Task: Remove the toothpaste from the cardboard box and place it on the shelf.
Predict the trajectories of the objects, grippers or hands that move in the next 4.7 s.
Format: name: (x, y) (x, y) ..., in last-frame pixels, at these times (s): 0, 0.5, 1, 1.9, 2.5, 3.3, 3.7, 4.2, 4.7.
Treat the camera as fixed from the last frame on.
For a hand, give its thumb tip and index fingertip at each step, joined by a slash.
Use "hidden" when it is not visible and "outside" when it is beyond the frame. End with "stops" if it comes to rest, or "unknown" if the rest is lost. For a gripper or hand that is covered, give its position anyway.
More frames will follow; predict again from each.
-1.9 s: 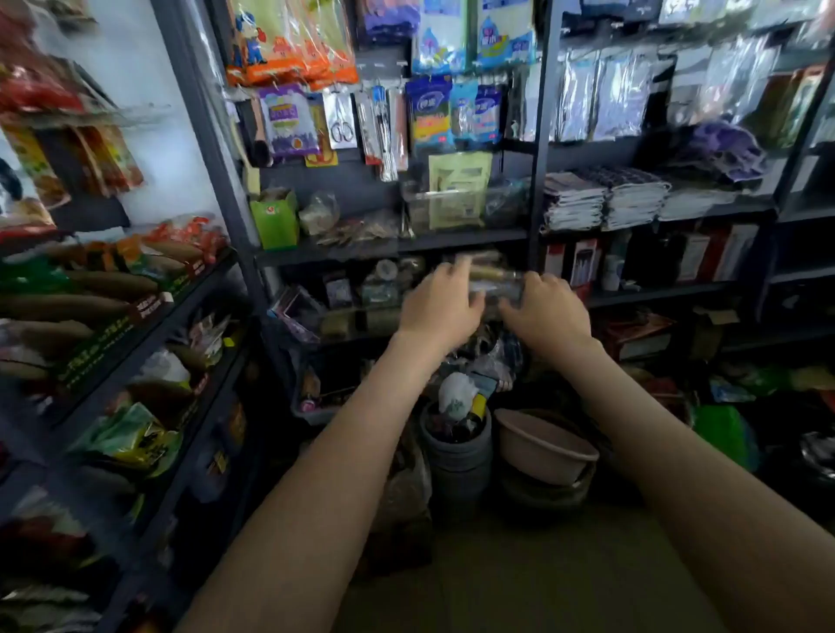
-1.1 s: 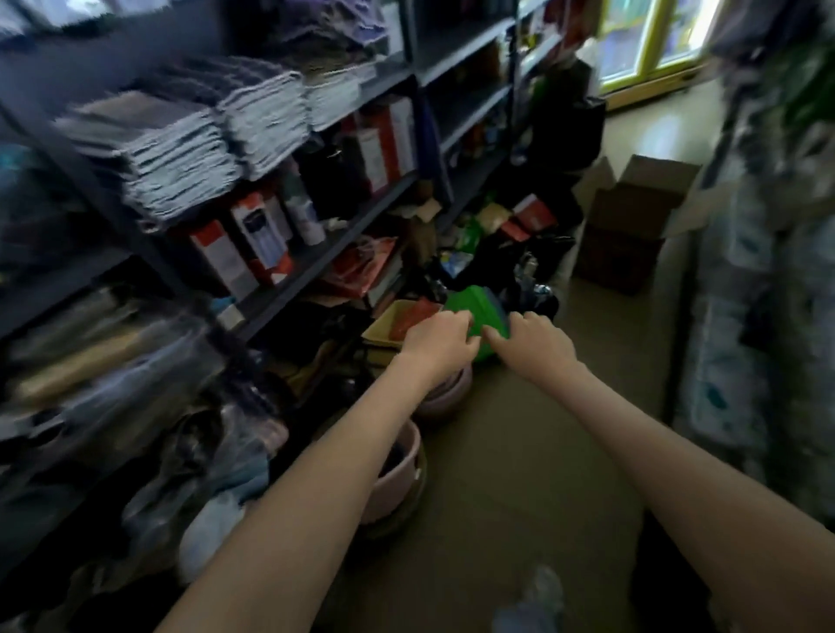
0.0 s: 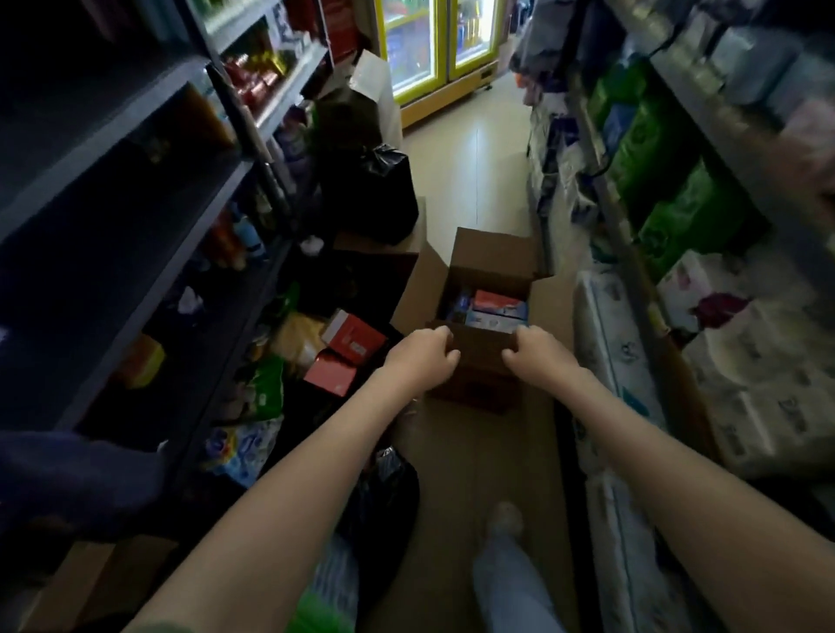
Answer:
open cardboard box: (485, 320) (485, 320) (485, 320) (487, 325) (483, 314) (478, 283) stops
red and blue Colgate toothpaste box: hidden (488, 338) (488, 338) (488, 338) (488, 338) (486, 342) (458, 257) (348, 167) (204, 146)
left hand: (458, 348)/(449, 336) (474, 238)/(467, 237) (473, 286)/(469, 289) (454, 366)/(458, 352) (461, 367)/(464, 359) (475, 335)/(465, 328) (441, 250)/(443, 261) (312, 169)/(325, 178) (167, 139)/(170, 164)
right hand: (503, 348)/(510, 339) (510, 247)/(514, 244) (505, 298)/(509, 297) (482, 375)/(484, 365) (489, 373)/(486, 368) (487, 345)/(486, 337) (467, 265)/(467, 257) (358, 161)/(365, 149) (216, 131)/(222, 119)

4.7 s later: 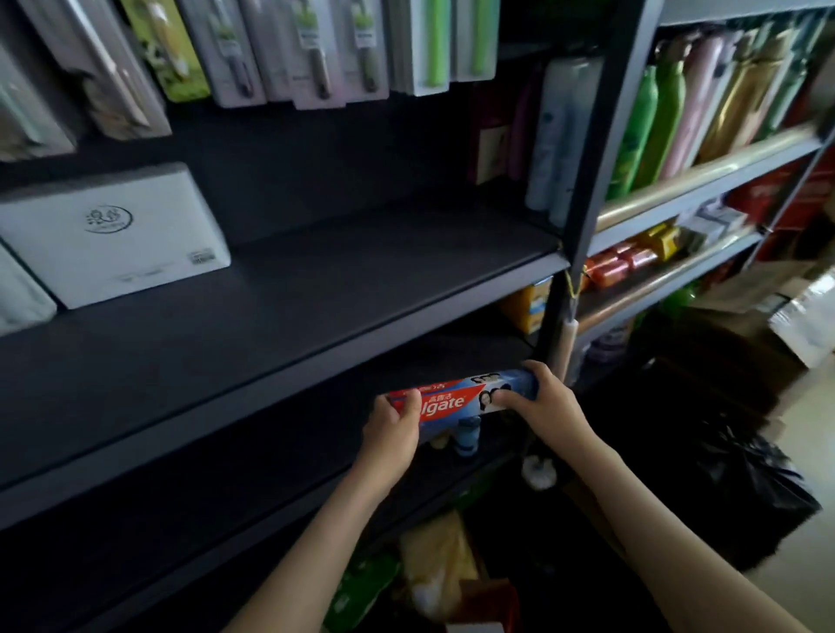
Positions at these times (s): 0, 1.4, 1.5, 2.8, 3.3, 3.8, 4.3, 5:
red and blue Colgate toothpaste box: (459, 401) (446, 322) stops
red and blue Colgate toothpaste box: hidden hidden hidden outside (664, 561) (461, 395) (469, 352) (458, 336)
left hand: (411, 384)/(400, 398) (486, 365)/(482, 338) (529, 426)/(528, 400) outside (600, 521)/(595, 535) (410, 383)/(401, 391) (440, 351)/(424, 348) (429, 349)/(428, 328)
right hand: (492, 392)/(520, 363) (514, 385)/(507, 362) (546, 427)/(535, 406) outside (717, 575)/(734, 552) (506, 389)/(507, 365) (497, 362)/(495, 330) (471, 354)/(461, 319)

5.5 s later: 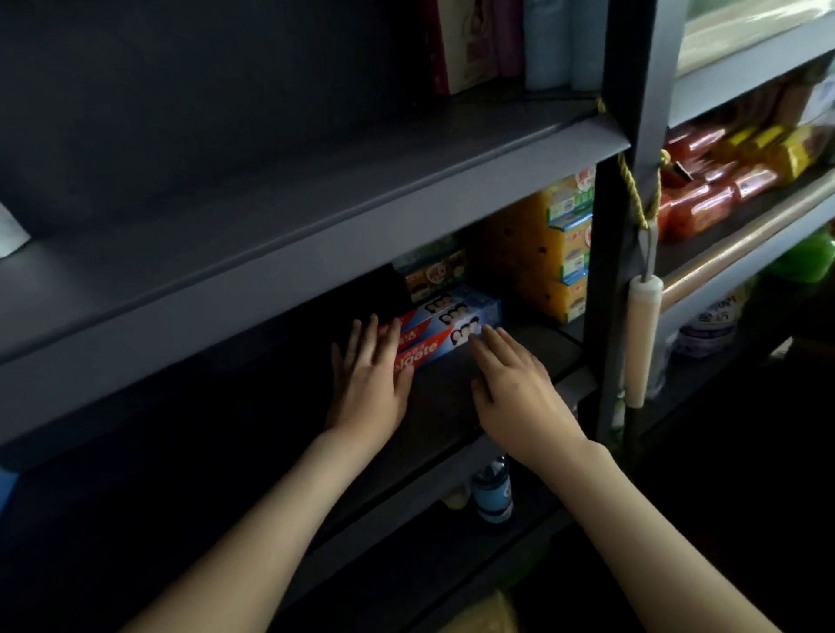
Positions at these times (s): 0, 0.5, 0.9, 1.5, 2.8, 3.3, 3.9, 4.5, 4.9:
red and blue Colgate toothpaste box: hidden hidden hidden hidden (421, 412) (447, 349) hidden hidden hidden
left hand: (404, 359)/(392, 312) outside unknown
right hand: (472, 373)/(468, 321) outside unknown

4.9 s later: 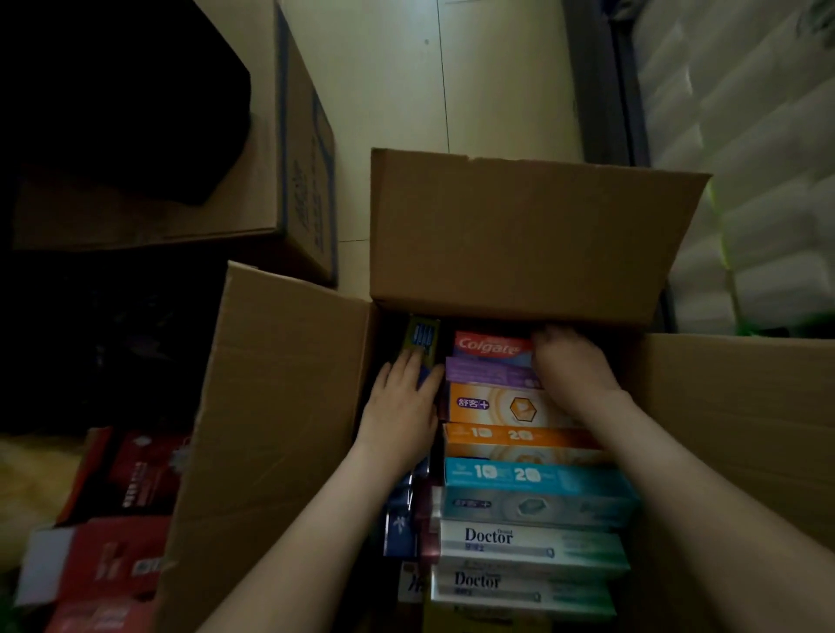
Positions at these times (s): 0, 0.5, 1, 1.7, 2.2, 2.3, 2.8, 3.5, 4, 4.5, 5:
red and blue Colgate toothpaste box: (506, 348) (508, 346) (509, 344) (343, 463) hidden hidden hidden hidden hidden hidden hidden
left hand: (439, 397)/(442, 351) (453, 387)/(449, 337) (484, 392)/(476, 349) (256, 488)/(274, 400) unknown
right hand: (534, 353)/(534, 336) (530, 370)/(519, 336) (530, 354)/(532, 327) (371, 475)/(316, 475) unknown

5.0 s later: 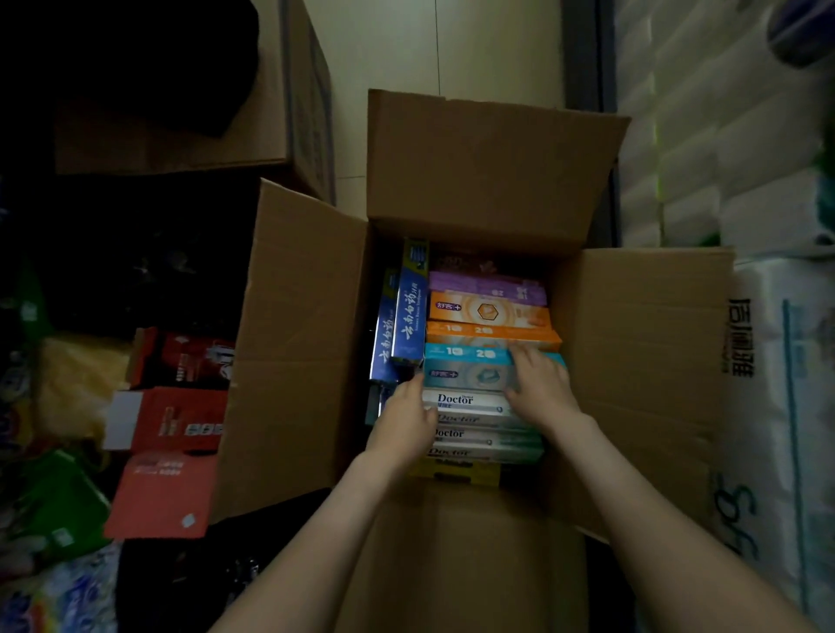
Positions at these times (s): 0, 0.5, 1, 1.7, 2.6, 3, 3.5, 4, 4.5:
dark blue Yunnan Baiyao toothpaste box: (411, 303) (411, 303) (413, 303) (395, 434) (414, 468) outside hidden hidden hidden
left hand: (436, 404)/(432, 366) (412, 401)/(386, 359) (412, 348)/(406, 355) (348, 451)/(353, 453) (336, 483)/(356, 479) outside unknown
right hand: (504, 379)/(512, 333) (499, 390)/(505, 335) (440, 382)/(446, 338) (401, 456)/(395, 396) (454, 494)/(454, 412) outside unknown

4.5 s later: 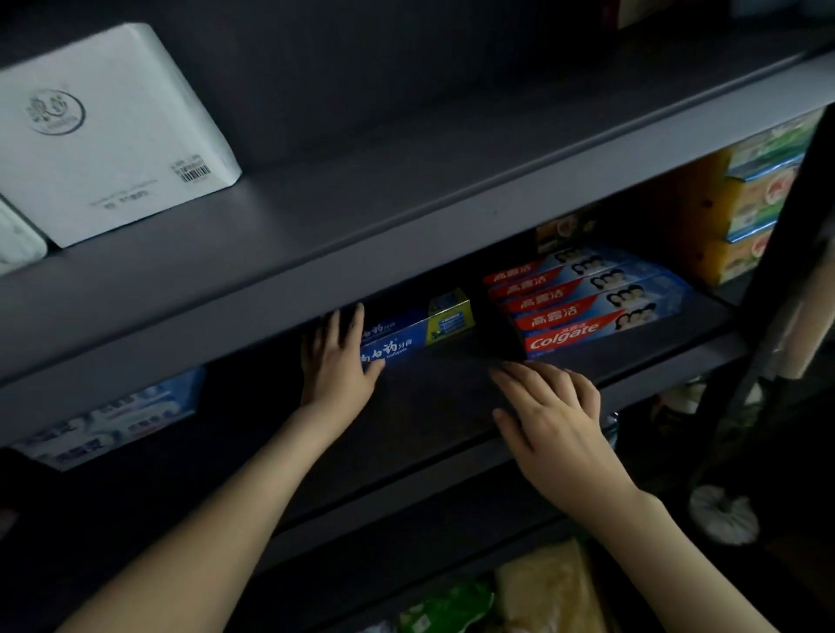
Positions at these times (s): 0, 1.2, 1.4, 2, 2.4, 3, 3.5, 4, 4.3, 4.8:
dark blue Yunnan Baiyao toothpaste box: outside outside outside outside hidden outside (414, 428) (402, 353) (397, 349) (408, 388)
left hand: (379, 354)/(356, 304) outside outside outside unknown
right hand: (500, 408)/(495, 376) outside outside outside unknown

